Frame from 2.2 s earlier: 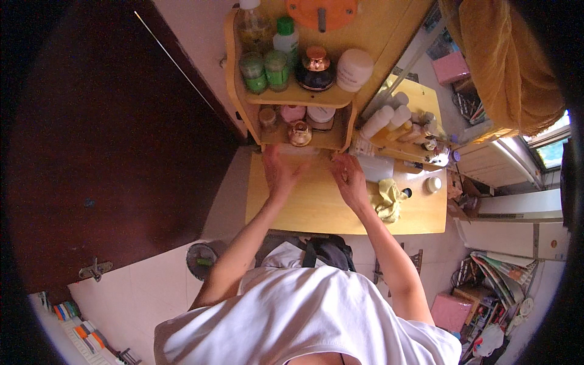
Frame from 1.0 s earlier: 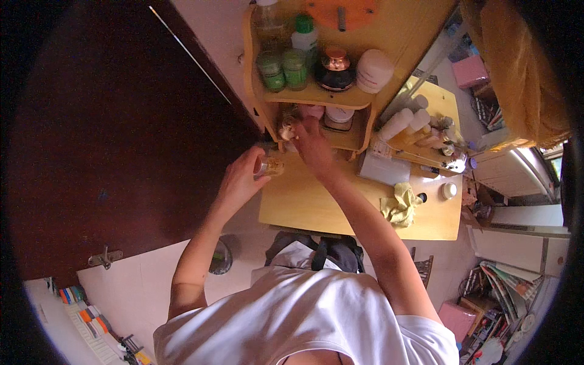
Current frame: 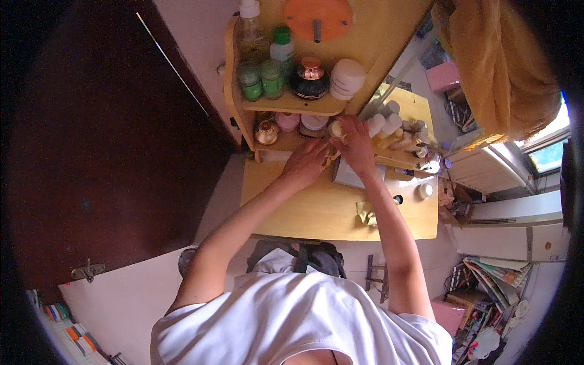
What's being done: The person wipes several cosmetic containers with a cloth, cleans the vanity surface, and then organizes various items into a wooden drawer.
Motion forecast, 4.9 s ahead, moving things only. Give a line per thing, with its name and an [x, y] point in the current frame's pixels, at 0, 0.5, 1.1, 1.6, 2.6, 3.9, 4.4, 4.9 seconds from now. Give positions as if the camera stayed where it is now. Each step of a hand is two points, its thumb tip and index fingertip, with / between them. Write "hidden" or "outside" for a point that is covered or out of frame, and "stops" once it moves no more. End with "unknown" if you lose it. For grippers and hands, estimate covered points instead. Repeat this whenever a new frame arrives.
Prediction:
small clear glass bottle: [339, 132] [332, 128] [330, 127] hidden hidden hidden hidden [330, 114]
yellow cloth: [367, 214] [367, 214] [367, 214] [367, 214] [367, 214] [367, 214] [367, 214] [384, 206]
left hand: [322, 167]/[323, 146] [324, 154]/[327, 130] [289, 172]/[286, 152] [275, 168]/[274, 143] [278, 165]/[275, 140] [304, 159]/[300, 140] [283, 179]/[280, 164] [313, 162]/[316, 142]
right hand: [334, 139]/[341, 118] [332, 123]/[338, 110] [333, 131]/[339, 109] [332, 128]/[339, 107] [331, 121]/[340, 103] [337, 137]/[340, 118] [352, 217]/[356, 203] [355, 229]/[363, 217]

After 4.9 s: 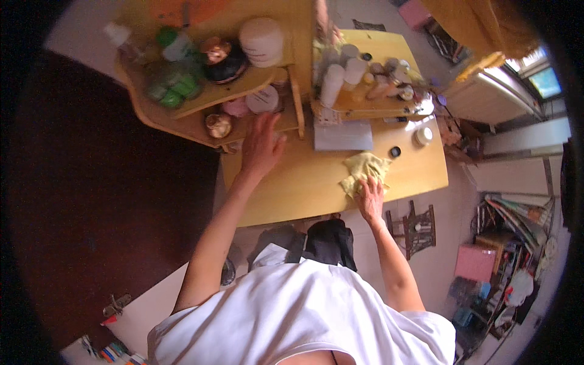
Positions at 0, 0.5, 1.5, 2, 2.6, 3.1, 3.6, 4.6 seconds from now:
yellow cloth: [365, 173] [268, 180] [421, 180] [473, 175] [480, 172] [456, 185] [442, 203] [428, 171]
cream jar with white lettered lid: [422, 136] [422, 136] [422, 136] [438, 166] [441, 215] [430, 207] [425, 198] [416, 178]
left hand: [282, 138]/[279, 117] [238, 226]/[234, 210] [403, 179]/[408, 163] [439, 158]/[435, 154] [437, 234]/[425, 165] [423, 225]/[431, 182] [437, 201]/[420, 151] [427, 195]/[409, 155]
right hand: [358, 194]/[363, 179] [266, 208]/[262, 189] [416, 198]/[418, 187] [466, 185]/[467, 176] [489, 159]/[477, 145] [466, 169]/[455, 161] [467, 216]/[451, 173] [457, 174]/[450, 148]

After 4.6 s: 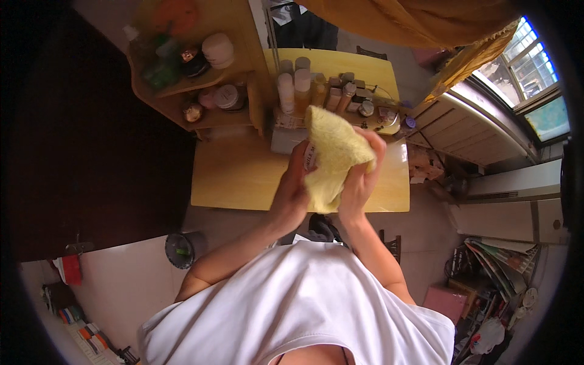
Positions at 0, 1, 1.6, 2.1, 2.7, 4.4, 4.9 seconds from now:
small clear glass bottle: hidden hidden hidden hidden hidden [245, 105] [238, 134]
yellow cloth: [331, 155] [318, 184] [377, 173] stops
cream jar with white lettered lid: [312, 157] hidden [336, 193] [273, 171] [252, 151] [229, 113] [227, 106]
cream jar with white lettered lid: [227, 97] [227, 97] [227, 97] [227, 97] [231, 100] [207, 115] [212, 108]
left hand: [321, 173]/[306, 135] [333, 217]/[335, 167] [333, 241]/[325, 163] [286, 207]/[263, 155] [239, 114]/[227, 88] [219, 124]/[206, 111] [227, 115]/[206, 97]
right hand: [355, 155]/[357, 135] [333, 173]/[333, 146] [379, 165]/[388, 151] [288, 173]/[277, 145] [250, 152]/[261, 138] [249, 97]/[249, 84] [234, 137]/[242, 107]

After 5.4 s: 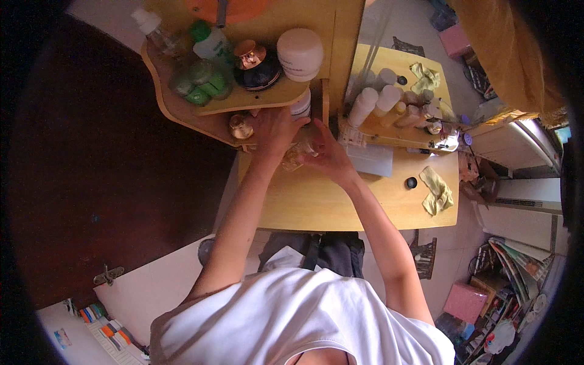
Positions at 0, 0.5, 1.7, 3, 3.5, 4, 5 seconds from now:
small clear glass bottle: [299, 154] [323, 169] [274, 132] hidden hidden hidden hidden
small black cap: [411, 182] [411, 182] [411, 182] [411, 182] [411, 182] [411, 182] [403, 214]
left hand: [307, 120]/[289, 91] [294, 131]/[282, 116] [285, 158]/[268, 139] [278, 123]/[274, 89] [312, 81]/[321, 47] [299, 69]/[313, 35] [400, 221]/[401, 211]
right hand: [298, 158]/[317, 120] [321, 176]/[335, 141] [283, 140]/[280, 122] [396, 205]/[402, 195] [399, 209]/[406, 199] [423, 220]/[431, 213] [424, 198]/[428, 184]

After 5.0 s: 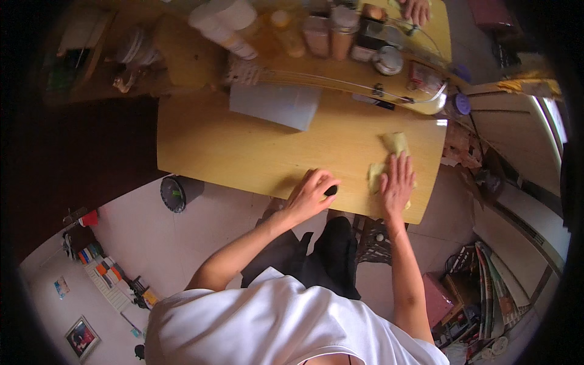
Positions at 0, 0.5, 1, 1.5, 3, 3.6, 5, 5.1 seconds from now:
yellow cloth: [391, 162] [201, 123] [219, 165] [392, 186] [172, 159] [397, 183] [285, 237] [285, 237]
small black cap: [330, 189] [181, 211] [185, 209] [211, 219] [166, 197] [326, 186] [237, 228] [237, 228]
wooden drawer of toiletries: hidden hidden hidden hidden hidden hidden [226, 163] [225, 176]
left hand: [330, 195]/[333, 182] [194, 216]/[188, 206] [194, 214]/[190, 205] [225, 223]/[221, 213] [178, 202]/[174, 190] [341, 184]/[344, 168] [224, 180]/[229, 179] [223, 199]/[226, 197]
right hand: [381, 173]/[392, 154] [197, 140]/[201, 117] [227, 188]/[221, 167] [397, 190]/[403, 177] [179, 170]/[175, 152] [399, 182]/[415, 168] [240, 201]/[243, 191] [245, 207]/[249, 199]

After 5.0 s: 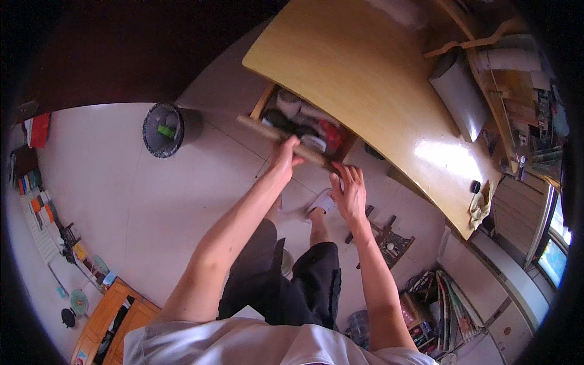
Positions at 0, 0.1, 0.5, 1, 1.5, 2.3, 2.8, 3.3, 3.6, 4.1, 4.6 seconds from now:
wooden drawer of toiletries: [306, 117] [298, 132] [263, 188] [275, 233] [273, 235] [285, 225] [295, 181] [306, 196] stops
small pink and white box: hidden hidden [341, 261] [341, 261] [341, 261] [341, 261] [341, 261] [357, 220] [382, 245] [421, 333] outside
left hand: [294, 136]/[293, 138] [282, 162]/[277, 160] [219, 238]/[217, 232] [189, 241]/[193, 220] [176, 214]/[175, 194] [182, 207]/[185, 191] [179, 154]/[182, 143] [167, 223]/[148, 169] [352, 271]/[355, 244] [413, 364]/[411, 329] unknown
right hand: [334, 175]/[339, 163] [341, 186]/[343, 176] [364, 204]/[361, 192] [374, 288]/[364, 257] [356, 277]/[351, 255] [368, 275]/[366, 256] [379, 248]/[376, 227] [347, 236]/[386, 222] [380, 269]/[400, 237] [438, 359]/[467, 317] unknown

